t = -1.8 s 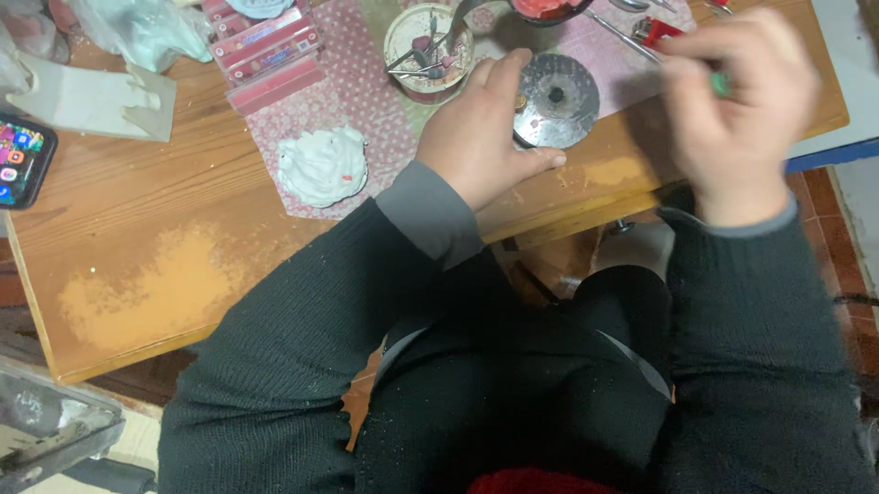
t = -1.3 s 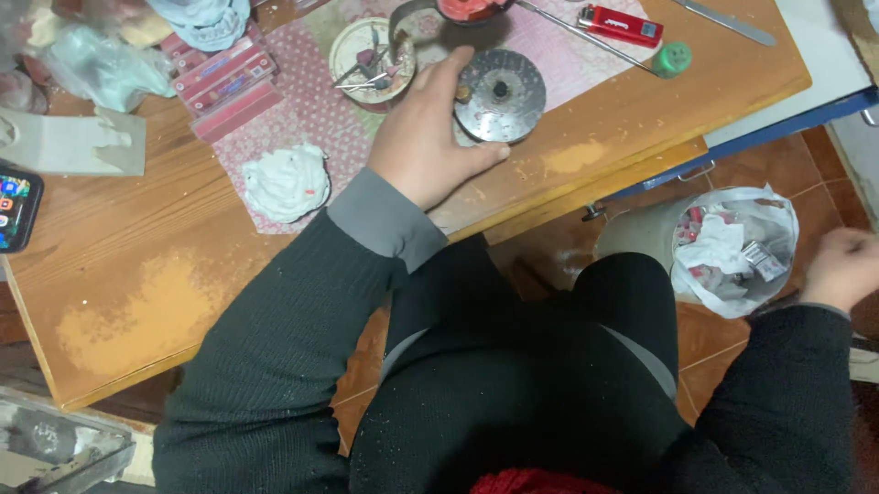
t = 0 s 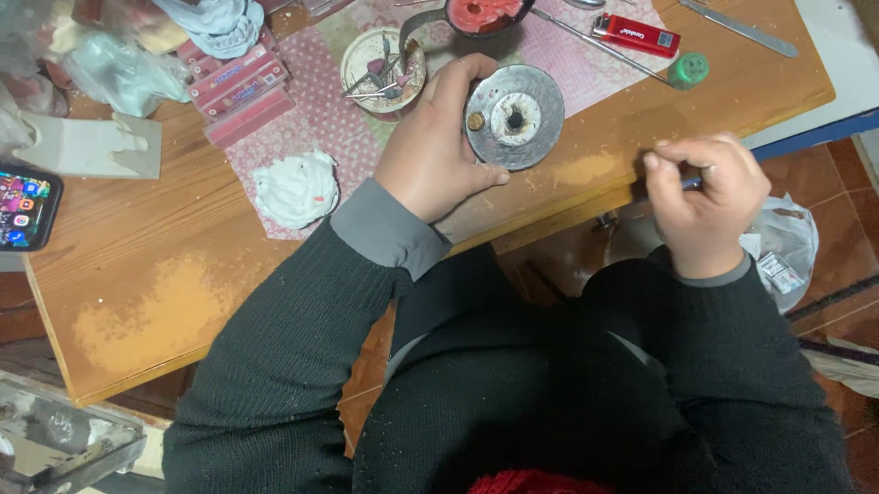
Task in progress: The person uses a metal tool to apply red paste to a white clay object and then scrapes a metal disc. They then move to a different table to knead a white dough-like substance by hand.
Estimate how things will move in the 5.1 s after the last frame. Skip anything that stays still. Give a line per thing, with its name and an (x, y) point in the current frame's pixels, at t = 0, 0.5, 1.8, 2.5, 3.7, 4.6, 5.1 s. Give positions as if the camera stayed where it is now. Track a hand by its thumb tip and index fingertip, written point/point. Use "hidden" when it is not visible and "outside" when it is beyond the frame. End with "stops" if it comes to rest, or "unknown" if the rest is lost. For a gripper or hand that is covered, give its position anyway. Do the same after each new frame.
thin metal wax carver: (602, 47) (579, 37) (610, 69) (587, 133) (550, 118) (563, 122) (562, 116)
left hand: (496, 182)/(488, 68) (538, 174)/(472, 62) (525, 174)/(474, 62) (522, 169)/(486, 62) (518, 162)/(492, 60) (510, 175)/(508, 68) (509, 172)/(507, 64)
right hand: (655, 154)/(667, 149) (626, 54)/(622, 50) (629, 122)/(600, 119) (595, 137)/(596, 129) (553, 123)/(557, 124) (587, 120)/(585, 129) (564, 104)/(581, 127)

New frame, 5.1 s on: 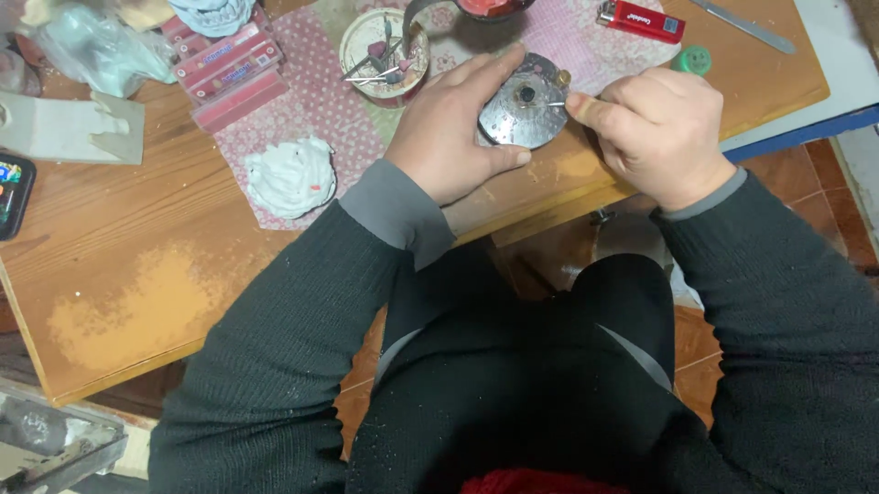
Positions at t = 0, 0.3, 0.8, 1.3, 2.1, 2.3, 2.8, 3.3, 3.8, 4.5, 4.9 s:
round metal spirit burner: (525, 102) (528, 107) (519, 123) (513, 110) (521, 107) (523, 106) (521, 102) (526, 101) (523, 99) (518, 99) (494, 37)
green plastic cap: (692, 62) (692, 62) (692, 62) (692, 62) (692, 62) (692, 62) (697, 54) (703, 46) (709, 37) (524, 91) (496, 18)
thin metal wax carver: (566, 104) (584, 111) (845, 250) (774, 306) (788, 205) (745, 151) (632, 76) (619, 86) (625, 118) hidden hidden
small tub with attached red wax ladle: (385, 54) (385, 54) (385, 54) (385, 54) (385, 54) (385, 54) (385, 54) (385, 54) (385, 54) (388, 48) (405, 33)
left hand: (515, 159)/(517, 47) (517, 165)/(520, 51) (512, 178)/(515, 76) (499, 172)/(521, 61) (516, 173)/(504, 42) (519, 174)/(503, 42) (522, 160)/(489, 42) (511, 164)/(480, 43) (503, 161)/(474, 42) (428, 62)/outside (415, 76)/outside
right hand: (575, 89)/(592, 113) (601, 101)/(605, 116) (847, 258)/(864, 243) (784, 319)/(776, 310) (781, 210)/(792, 196) (766, 156)/(763, 147) (660, 87)/(645, 63) (648, 68)/(634, 68) (690, 46)/(731, 22) (514, 159)/(554, 36) (487, 73)/outside

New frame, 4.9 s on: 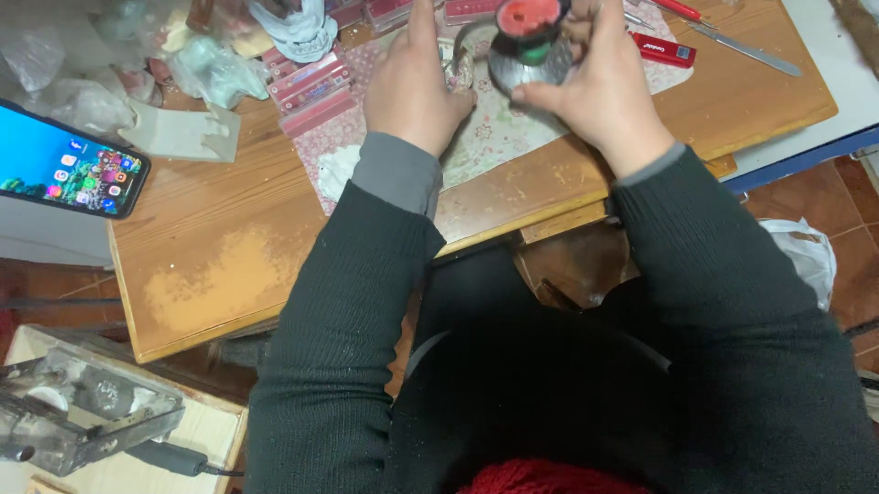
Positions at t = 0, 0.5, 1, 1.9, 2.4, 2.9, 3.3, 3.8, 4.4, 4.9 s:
round metal spirit burner: (530, 66) (521, 48) stops
green plastic cap: (533, 51) (527, 34) stops
thin metal wax carver: hidden (602, 107) (606, 114) (540, 144) (525, 118) (528, 122) (522, 117) (514, 138) (508, 118) (502, 103)
small tub with attached red wax ladle: (453, 62) (450, 37) (430, 67) stops
left hand: (459, 98)/outside (465, 71)/outside (508, 252)/(505, 168) (503, 233)/(500, 161) (503, 233)/(501, 162) (503, 233)/(500, 160) (502, 233)/(500, 162) (490, 206)/(496, 158) (505, 236)/(497, 161) (504, 234)/(498, 159)
right hand: (522, 96)/(570, 2) (630, 101)/(638, 104) (623, 135)/(623, 114) (547, 143)/(543, 140) (531, 117)/(531, 119) (542, 120)/(542, 131) (525, 113)/(536, 121) (524, 133)/(528, 143) (519, 124)/(514, 125) (511, 108)/(511, 110)

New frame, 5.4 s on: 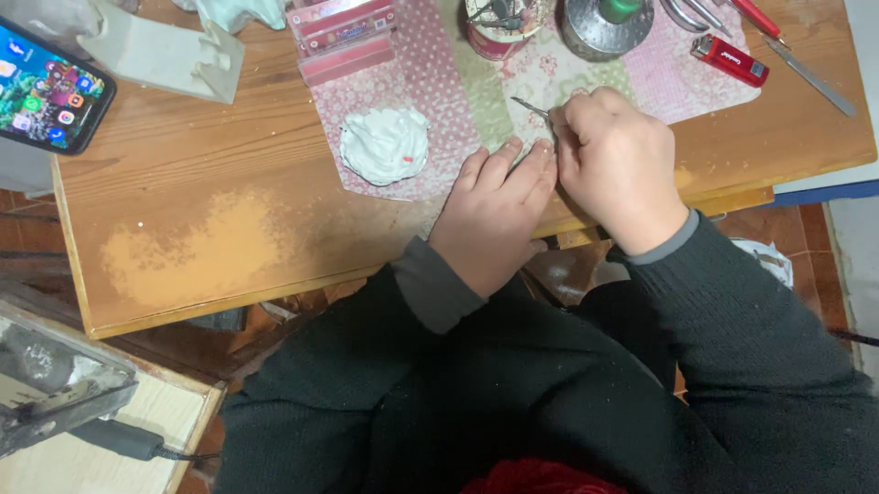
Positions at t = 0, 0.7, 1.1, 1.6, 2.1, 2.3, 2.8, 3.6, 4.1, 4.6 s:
thin metal wax carver: (540, 111) (539, 84) (532, 89) (551, 87) (561, 132) (569, 121) (586, 104) (595, 123) (623, 160) (674, 90)
left hand: (536, 231)/(552, 153) (536, 237)/(552, 155) (540, 238)/(551, 157) (538, 237)/(552, 153) (533, 239)/(555, 155) (534, 241)/(554, 155) (533, 242)/(552, 153) (537, 248)/(558, 161) (602, 150)/(594, 145) (582, 145)/(548, 128)
right hand: (568, 124)/(569, 125) (562, 94)/(562, 92) (558, 96)/(566, 106) (579, 95)/(580, 100) (596, 146)/(598, 153) (598, 130)/(598, 143) (617, 118)/(616, 126) (624, 139)/(624, 144) (649, 166)/(656, 166) (705, 97)/(699, 91)

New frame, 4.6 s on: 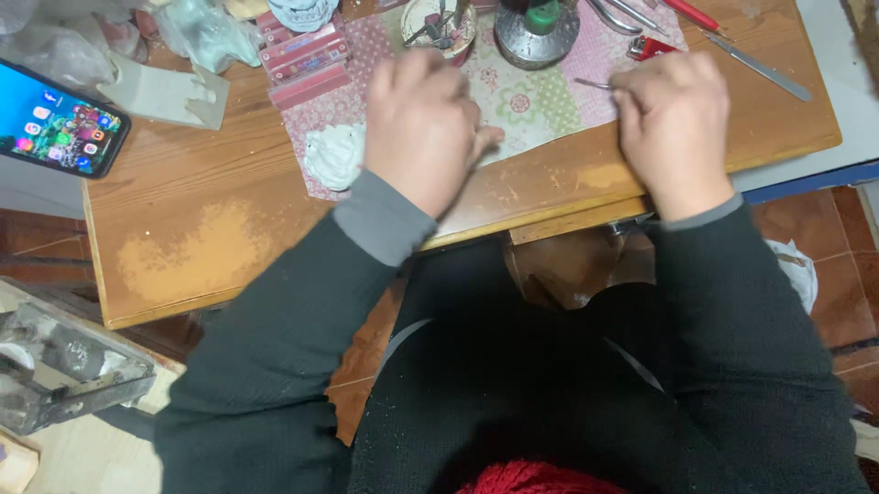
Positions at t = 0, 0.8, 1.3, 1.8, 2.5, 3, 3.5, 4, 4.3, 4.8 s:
thin metal wax carver: (604, 86) (650, 104) stops
left hand: (502, 136)/(469, 123) (437, 65)/(428, 36) (392, 69)/(389, 24) (443, 272)/(462, 264) (434, 253)/(466, 244) (456, 255)/(504, 264) (795, 325)/(800, 344) outside outside/(847, 414) outside
right hand: (624, 88)/(616, 83) (453, 133)/(458, 67) (433, 174)/(416, 112) (511, 114)/(489, 100) (410, 178)/(395, 197) (605, 209)/(561, 224) outside outside/(872, 421) outside (793, 384)/(805, 376)

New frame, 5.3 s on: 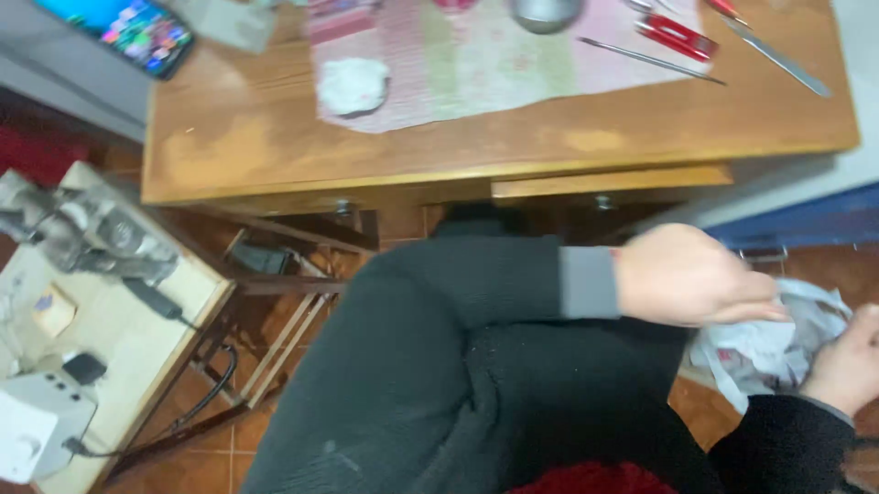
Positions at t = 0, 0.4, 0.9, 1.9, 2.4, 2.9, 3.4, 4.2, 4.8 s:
white plaster lump: (353, 86) (353, 86) (345, 76) outside outside outside outside outside outside
left hand: (774, 315)/(752, 298) (379, 108)/(316, 5) (347, 113)/outside outside outside outside outside outside outside
right hand: (862, 321)/(870, 309) (643, 166)/(646, 125) (450, 96)/(445, 65) outside outside outside outside outside outside

